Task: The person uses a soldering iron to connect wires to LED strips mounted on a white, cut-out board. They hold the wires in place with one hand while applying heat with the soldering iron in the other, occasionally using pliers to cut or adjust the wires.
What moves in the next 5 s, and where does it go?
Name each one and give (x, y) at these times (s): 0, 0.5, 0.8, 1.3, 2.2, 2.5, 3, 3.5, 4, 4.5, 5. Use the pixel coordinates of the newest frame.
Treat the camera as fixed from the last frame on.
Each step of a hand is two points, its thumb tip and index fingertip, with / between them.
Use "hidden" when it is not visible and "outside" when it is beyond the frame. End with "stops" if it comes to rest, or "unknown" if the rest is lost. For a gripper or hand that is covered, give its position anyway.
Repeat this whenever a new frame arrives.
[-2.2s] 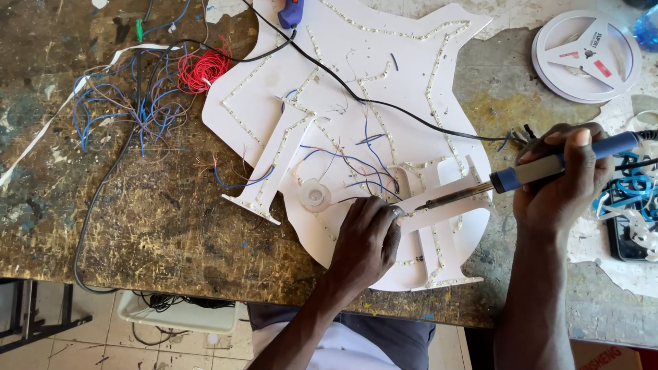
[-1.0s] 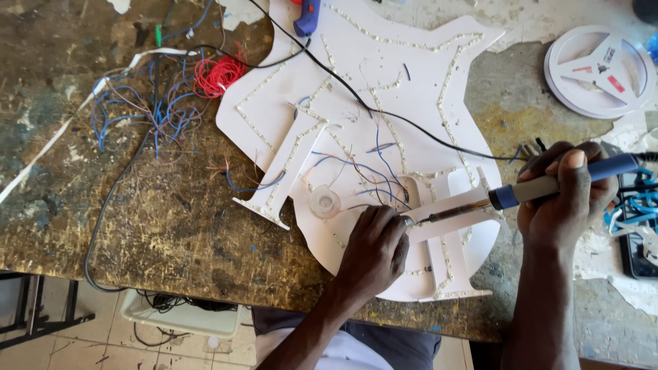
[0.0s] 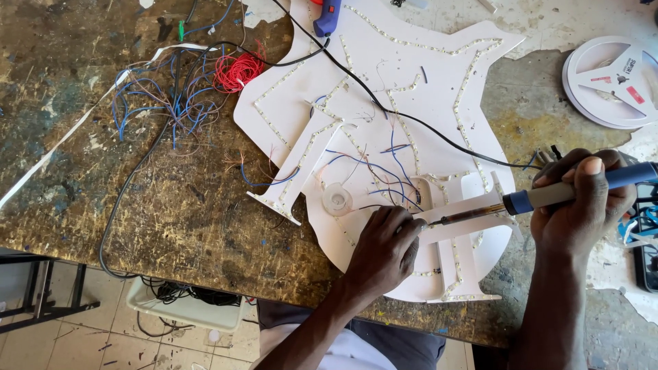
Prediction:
blue and grey soldering iron: (533, 199) (534, 199) (535, 198) (535, 197) (534, 194) (537, 193) (539, 193) (549, 179) (569, 171) stops
short blue wire: (358, 160) (358, 160) (358, 160) (358, 160) (358, 160) (358, 160) (358, 160) (358, 160) (360, 161) (383, 161) (361, 218)
thin dark wire: (372, 206) (371, 205) (371, 205) (370, 205) (369, 205) (369, 205) (370, 207) (403, 219) (403, 219) (403, 219) hidden
left hand: (414, 235)/(422, 227) (411, 236)/(421, 226) (413, 234)/(420, 228) (411, 234)/(420, 226) (414, 233)/(418, 228) (414, 233)/(418, 226) (417, 235)/(420, 228) (371, 210)/(378, 198) (382, 201)/(406, 186) (372, 161)/(386, 151) (429, 241)/(430, 235)
right hand: (589, 161)/(573, 184) (593, 160)/(575, 184) (595, 159)/(576, 182) (595, 158)/(576, 182) (595, 155)/(577, 178) (599, 154)/(580, 179) (600, 155)/(579, 179) (616, 147)/(584, 168) (639, 150)/(603, 161) stops

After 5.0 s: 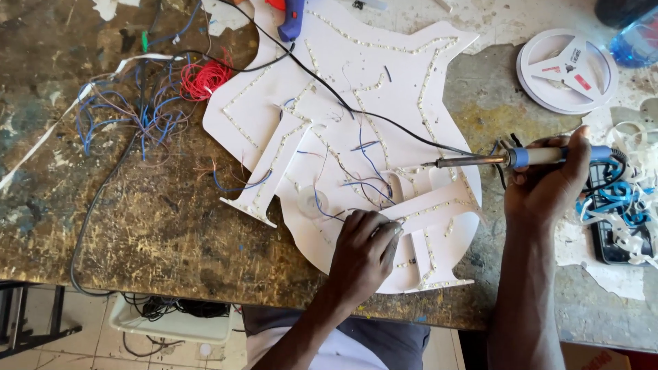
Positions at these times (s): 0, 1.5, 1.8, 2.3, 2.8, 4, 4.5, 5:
blue and grey soldering iron: (524, 157) (495, 185) (498, 184) (493, 183) (509, 176) (506, 173) (506, 172) (526, 163)
left hand: (398, 232)/(398, 226) (390, 233)/(398, 224) (393, 232)/(398, 222) (389, 231)/(395, 228) (388, 232)/(396, 225) (391, 230)/(395, 224) (391, 231)/(394, 225) (397, 246)/(381, 215)
right hand: (583, 132)/(552, 145) (538, 142)/(525, 166) (543, 142)/(528, 166) (536, 141)/(523, 165) (564, 135)/(540, 161) (561, 132)/(539, 159) (561, 131)/(539, 157) (584, 129)/(554, 144)

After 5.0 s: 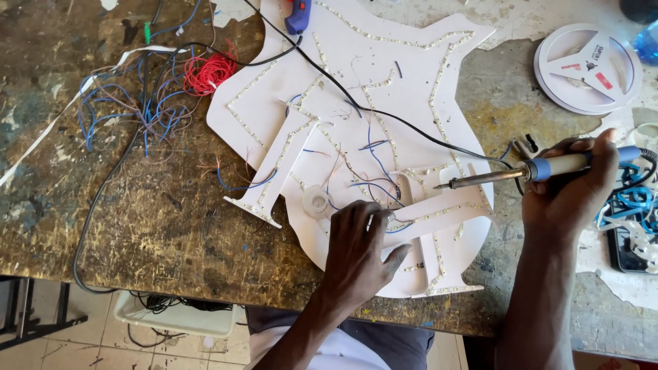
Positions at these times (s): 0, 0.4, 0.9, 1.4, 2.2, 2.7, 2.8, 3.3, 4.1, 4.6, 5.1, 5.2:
blue and grey soldering iron: (544, 169) (548, 168) (556, 144) (633, 128) (536, 31) (549, 35) (558, 33) (555, 62) (525, 124) (514, 131) (521, 126) (518, 128)
white letter H with LED strips: hidden outside outside outside outside outside outside (392, 77) (416, 155) stops
left hand: (406, 249)/(390, 218) (398, 245)/(405, 204) (417, 250)/(423, 217) (418, 210)/(421, 183) (461, 35)/(452, 16) outside outside (404, 155)/(391, 129) (434, 212)/(410, 182) (323, 214)/(318, 212) (325, 218)/(332, 201) (324, 220)/(334, 209)
right hand: (609, 134)/(575, 149) (605, 134)/(578, 149) (608, 136)/(589, 147) outside (565, 51)/(547, 40) (575, 58)/(562, 46) (584, 56)/(575, 41) (595, 77)/(577, 67) (579, 128)/(551, 124) (570, 130)/(543, 131) (581, 134)/(553, 128) (579, 135)/(551, 130)

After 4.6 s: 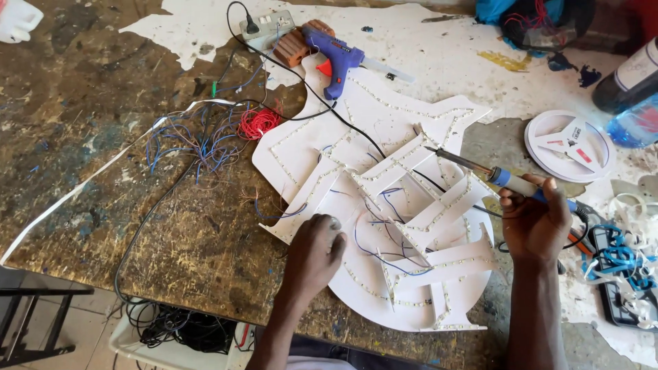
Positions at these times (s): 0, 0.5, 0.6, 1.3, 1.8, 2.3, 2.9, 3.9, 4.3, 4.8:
blue and grey soldering iron: (505, 180) (509, 176) (507, 177) (505, 172) (527, 171) (527, 172) (515, 172) (523, 170) (506, 169) (505, 171)
white letter I with LED strip: (440, 266) (440, 266) (440, 266) (448, 264) (460, 270) (323, 188) (315, 190) stops
white letter Y with LED strip: (439, 290) (439, 290) (439, 290) (439, 290) (439, 290) (439, 290) (438, 283) (428, 266) (291, 189) (285, 189)
left hand: (343, 236)/(338, 235) (344, 240)/(352, 225) (343, 242)/(352, 233) (411, 280)/(407, 255) (409, 302)/(425, 258) (319, 236)/(296, 212) (420, 293)/(458, 288) (407, 278)/(420, 229) (312, 184)/(298, 154) (431, 252)/(425, 223)
right hand: (548, 182)/(527, 181) (556, 184)/(534, 178) (554, 185)/(533, 180) (543, 187)/(530, 181) (571, 185)/(556, 180) (569, 185)/(557, 181) (556, 187)/(539, 178) (563, 184)/(552, 179) (547, 182)/(533, 176) (548, 183)/(532, 178)

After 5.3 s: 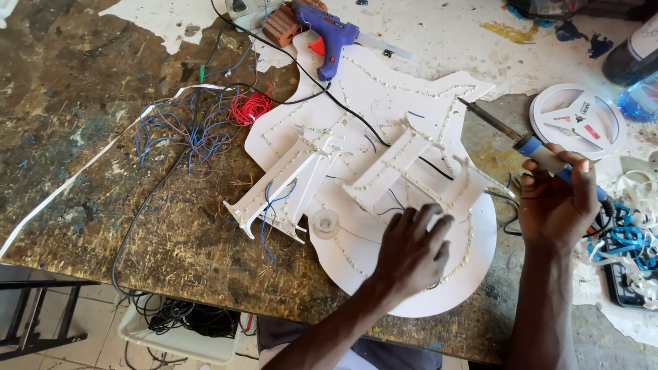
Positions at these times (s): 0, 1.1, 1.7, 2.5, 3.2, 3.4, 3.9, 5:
blue and grey soldering iron: (534, 149) (512, 154) (513, 146) (470, 156) (432, 173) (435, 169) (415, 176) (589, 170)
white letter H with LED strips: (419, 187) (432, 211) stops
small clear spool of solder wire: (325, 223) (333, 221) (358, 208) (375, 211) (333, 204) (339, 203) (348, 209) (348, 209)
left hand: (444, 241)/(446, 219) (337, 242)/(344, 234) (359, 213)/(372, 195) (384, 214)/(392, 202) (349, 202)/(327, 196) (352, 205)/(332, 197) (403, 220)/(407, 218) (380, 195)/(374, 206)
right hand: (579, 164)/(562, 158) (559, 165)/(539, 159) (533, 168)/(525, 165) (453, 189)/(449, 189) (427, 209)/(421, 212) (431, 205)/(425, 207) (415, 214)/(409, 213) (647, 176)/(623, 181)

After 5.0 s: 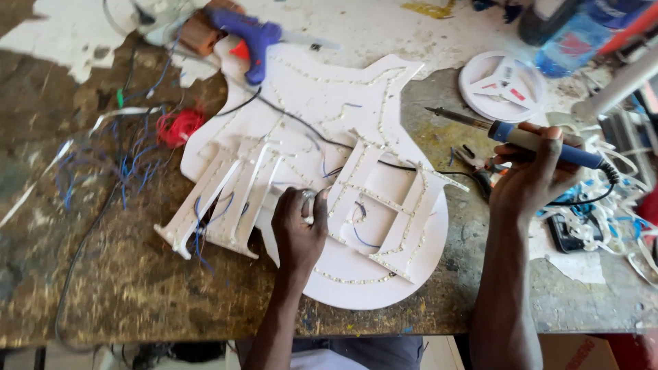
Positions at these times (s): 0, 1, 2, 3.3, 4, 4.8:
blue and grey soldering iron: (509, 134) (493, 161) (487, 164) (456, 160) (429, 158) (424, 161)
left hand: (320, 194)/(316, 206) (361, 214)/(354, 225) (368, 232)/(369, 228) (325, 217)/(324, 213) (326, 198)/(329, 191) (327, 193)/(329, 191)
right hand: (557, 131)/(539, 139) (537, 126)/(524, 131) (524, 123)/(510, 130) (492, 125)/(480, 135) (465, 129)/(454, 140) (459, 133)/(453, 147)

